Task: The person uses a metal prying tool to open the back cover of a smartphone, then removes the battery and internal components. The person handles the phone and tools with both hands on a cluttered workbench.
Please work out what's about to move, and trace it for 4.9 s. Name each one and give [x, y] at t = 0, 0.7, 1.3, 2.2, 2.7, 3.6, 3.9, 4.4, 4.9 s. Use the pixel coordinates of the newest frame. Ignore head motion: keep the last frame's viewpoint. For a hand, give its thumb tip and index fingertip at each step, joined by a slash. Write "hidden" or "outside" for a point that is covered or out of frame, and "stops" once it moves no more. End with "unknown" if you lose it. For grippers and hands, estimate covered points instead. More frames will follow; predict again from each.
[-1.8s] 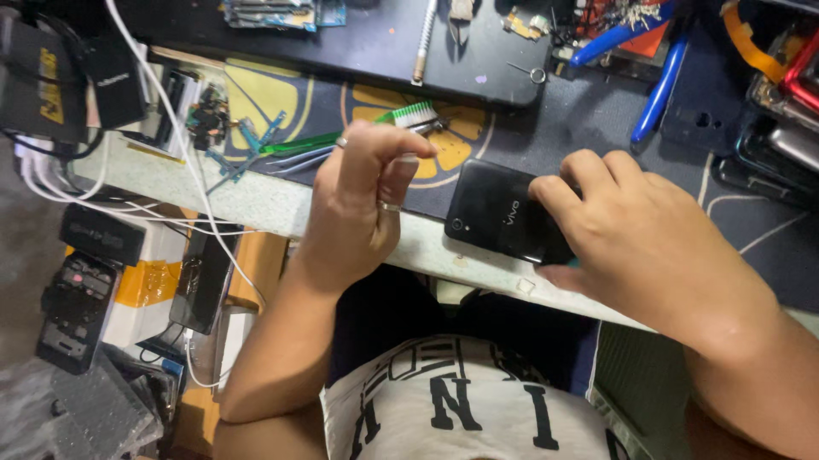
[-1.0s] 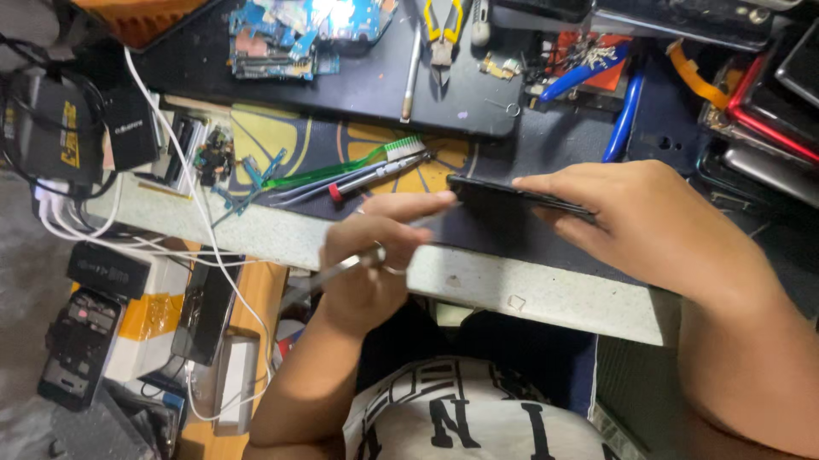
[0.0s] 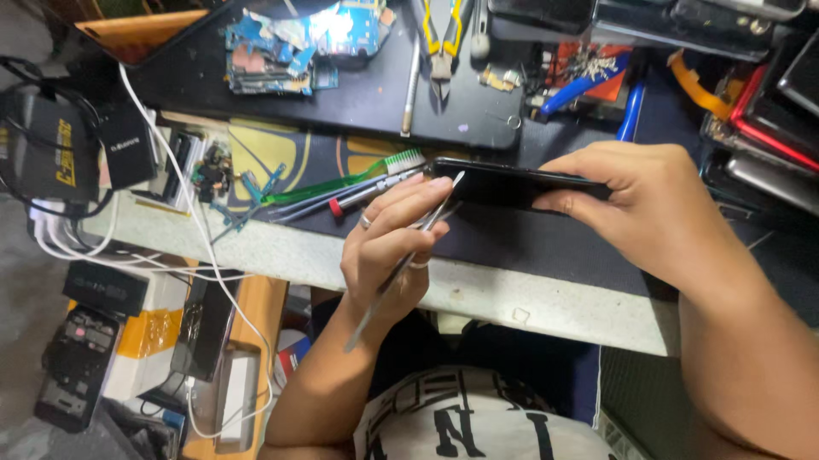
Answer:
black and teal Vivo smartphone: [518, 187] [522, 129] [520, 200] [490, 198] [489, 215] [501, 230] [502, 231] [510, 210] [572, 205]
metal prying tool: [404, 261] [335, 216] [385, 220] [384, 174] [365, 196] hidden hidden hidden hidden
left hand: [448, 226]/[422, 222] [406, 209]/[404, 193] [436, 232]/[432, 206] [416, 212]/[407, 187] [380, 213]/[387, 180] [498, 133]/[488, 130] [508, 141]/[498, 142] [570, 198]/[578, 181] [534, 208]/[564, 191]
right hand: [550, 203]/[539, 171] [563, 178]/[547, 137] [593, 192]/[604, 156] [561, 204]/[546, 186] [560, 226]/[547, 196] [573, 239]/[545, 197] [575, 239]/[544, 196] [539, 218]/[537, 193] [537, 218]/[543, 200]

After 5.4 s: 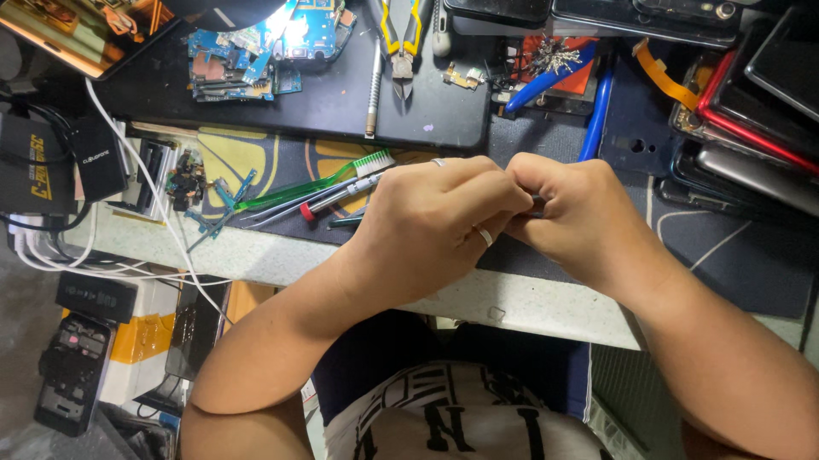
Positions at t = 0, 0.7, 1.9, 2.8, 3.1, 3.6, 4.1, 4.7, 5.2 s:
black and teal Vivo smartphone: [535, 204] [535, 209] [350, 220] [535, 205] [485, 206] [463, 218] [462, 214] [445, 247] [456, 244]
SIM card tray: hidden hidden hidden hidden [504, 162] [340, 105] [341, 112] stops
left hand: [498, 215]/[514, 202] [503, 199]/[513, 197] [488, 234]/[470, 238] [497, 205]/[496, 194] [479, 150]/[472, 144] [316, 155]/[316, 128] [372, 234]/[350, 199] [388, 298]/[373, 262] [342, 224]/[349, 201]
right hand: [500, 219]/[509, 204] [497, 225]/[495, 201] [507, 210]/[511, 196] [505, 217]/[503, 201] [498, 220]/[503, 202] [524, 232]/[520, 207] [520, 224]/[523, 199] [522, 265]/[457, 220] [527, 266]/[461, 222]

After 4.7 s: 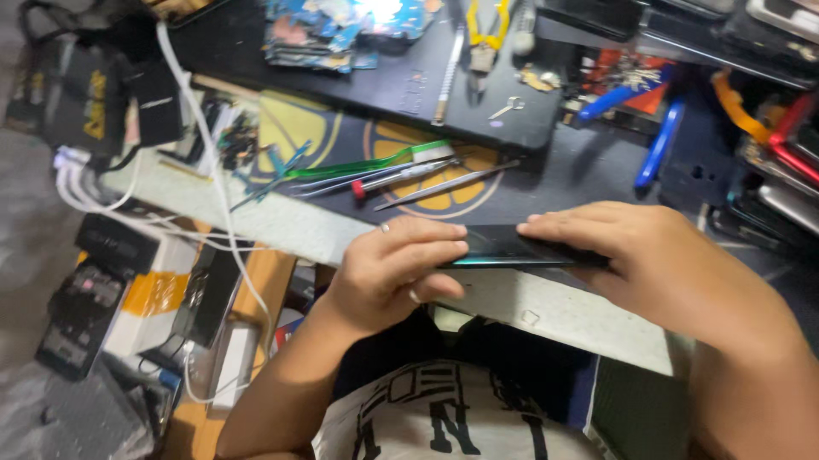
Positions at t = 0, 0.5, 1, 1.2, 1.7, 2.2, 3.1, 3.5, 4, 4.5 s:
black and teal Vivo smartphone: [514, 248] [513, 248] [522, 238] [521, 229] [566, 226] [497, 254] [492, 252] [492, 252] [516, 232] [586, 234]
metal prying tool: [447, 185] [451, 184] [347, 199] [385, 247] [462, 281] [397, 306] [395, 310] [402, 314] [476, 332] [501, 307]
left hand: [451, 289]/[449, 251] [408, 210]/[420, 187] [393, 203]/[399, 192] [459, 245]/[447, 229] [538, 252]/[538, 244] [467, 286]/[449, 282] [472, 293]/[451, 290] [476, 295]/[460, 291] [544, 280]/[530, 283] [570, 264]/[560, 270]
right hand: [580, 278]/[525, 224] [582, 280]/[525, 226] [564, 246]/[549, 215] [555, 243]/[545, 216] [551, 246]/[534, 211] [581, 284]/[520, 232] [572, 273]/[514, 228] [574, 275]/[516, 229] [551, 253]/[534, 216] [555, 253]/[536, 219]

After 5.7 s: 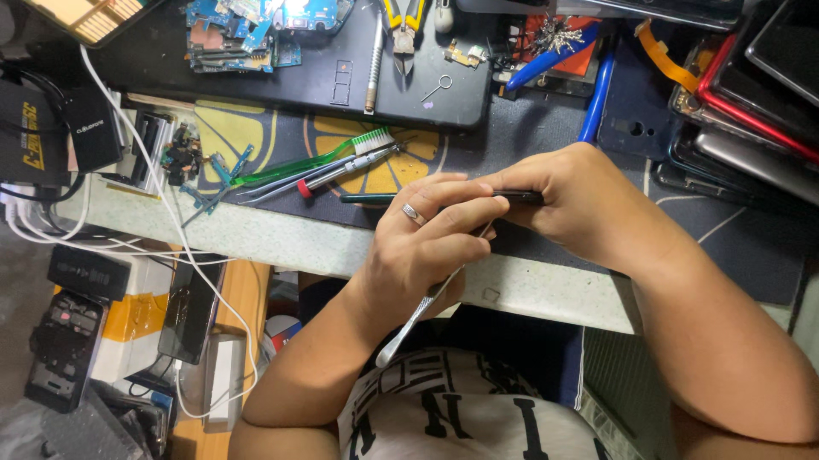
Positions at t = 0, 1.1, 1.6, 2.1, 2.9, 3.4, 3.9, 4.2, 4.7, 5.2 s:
black and teal Vivo smartphone: [509, 195] [505, 200] [488, 196] [508, 203] [514, 192] [562, 113] [561, 117] [554, 124] [569, 120] [559, 127]
metal prying tool: [435, 291] [405, 259] [443, 324] [434, 202] [457, 311] [423, 150] [427, 192] [410, 184] [412, 215] [457, 303]
left hand: [489, 232]/[480, 240] [465, 227]/[464, 223] [482, 247]/[471, 252] [469, 216]/[458, 198] [490, 243]/[479, 240] [511, 126]/[487, 105] [520, 137]/[513, 118] [514, 138]/[498, 123] [520, 171]/[501, 151] [522, 193]/[512, 184]
right hand: [505, 216]/[477, 183] [491, 217]/[471, 190] [498, 214]/[478, 183] [496, 217]/[475, 190] [500, 213]/[486, 177] [597, 97]/[603, 74] [605, 85]/[609, 61] [613, 69]/[610, 67] [599, 94]/[601, 100] [584, 108]/[595, 110]

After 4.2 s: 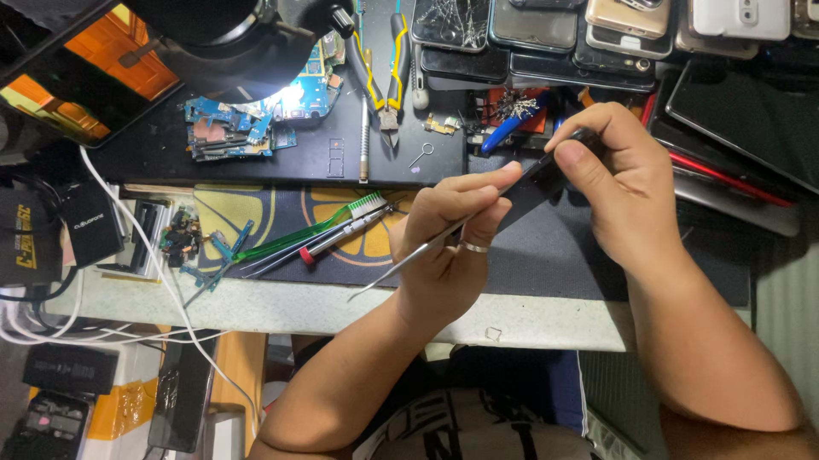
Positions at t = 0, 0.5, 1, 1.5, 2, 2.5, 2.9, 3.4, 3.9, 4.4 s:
black and teal Vivo smartphone: [527, 192] [540, 189] [533, 194] [523, 197] [514, 195] [514, 204] [550, 180] [506, 206] [497, 213] [498, 216]
metal prying tool: [422, 249] [428, 275] [479, 345] [490, 355] [514, 345] [482, 351] [442, 304] [466, 340] [459, 349] [450, 348]
left hand: [502, 205]/[488, 196] [511, 230]/[495, 217] [516, 247]/[509, 242] [522, 248]/[504, 242] [525, 240]/[506, 246] [509, 237]/[494, 246] [507, 231]/[490, 235] [497, 244]/[479, 258] [479, 259]/[473, 265] [479, 260]/[477, 268]
right hand: [562, 148]/[559, 146] [557, 168]/[558, 171] [548, 178]/[555, 178] [531, 178]/[544, 178] [528, 176]/[548, 180] [528, 176]/[548, 178] [522, 191]/[557, 173] [521, 183]/[554, 169] [516, 194]/[548, 179] [508, 201]/[556, 175]

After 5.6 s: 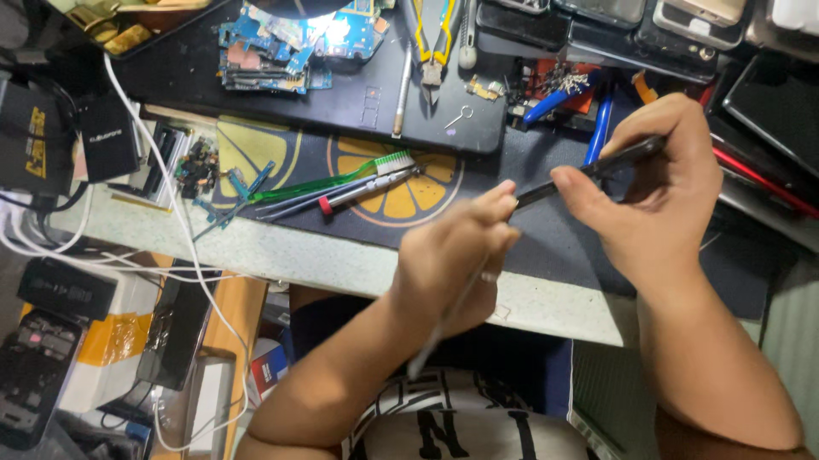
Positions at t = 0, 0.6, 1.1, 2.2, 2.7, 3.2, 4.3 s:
black and teal Vivo smartphone: [553, 187] [562, 176] [565, 174] [496, 226] [479, 228] [473, 227] [470, 230]
metal prying tool: [458, 300] [452, 338] [425, 280] [415, 306] [366, 307] [372, 290] [370, 274]
left hand: [516, 242]/[510, 232] [484, 252]/[476, 250] [476, 236]/[461, 235] [473, 279]/[463, 255] [439, 281]/[425, 261] [448, 258]/[432, 245] [441, 253]/[421, 243]
right hand: [556, 172]/[619, 150] [571, 155]/[633, 140] [579, 155]/[634, 137] [511, 230]/[508, 214] [504, 222]/[508, 214] [505, 220]/[508, 212] [498, 228]/[507, 217]

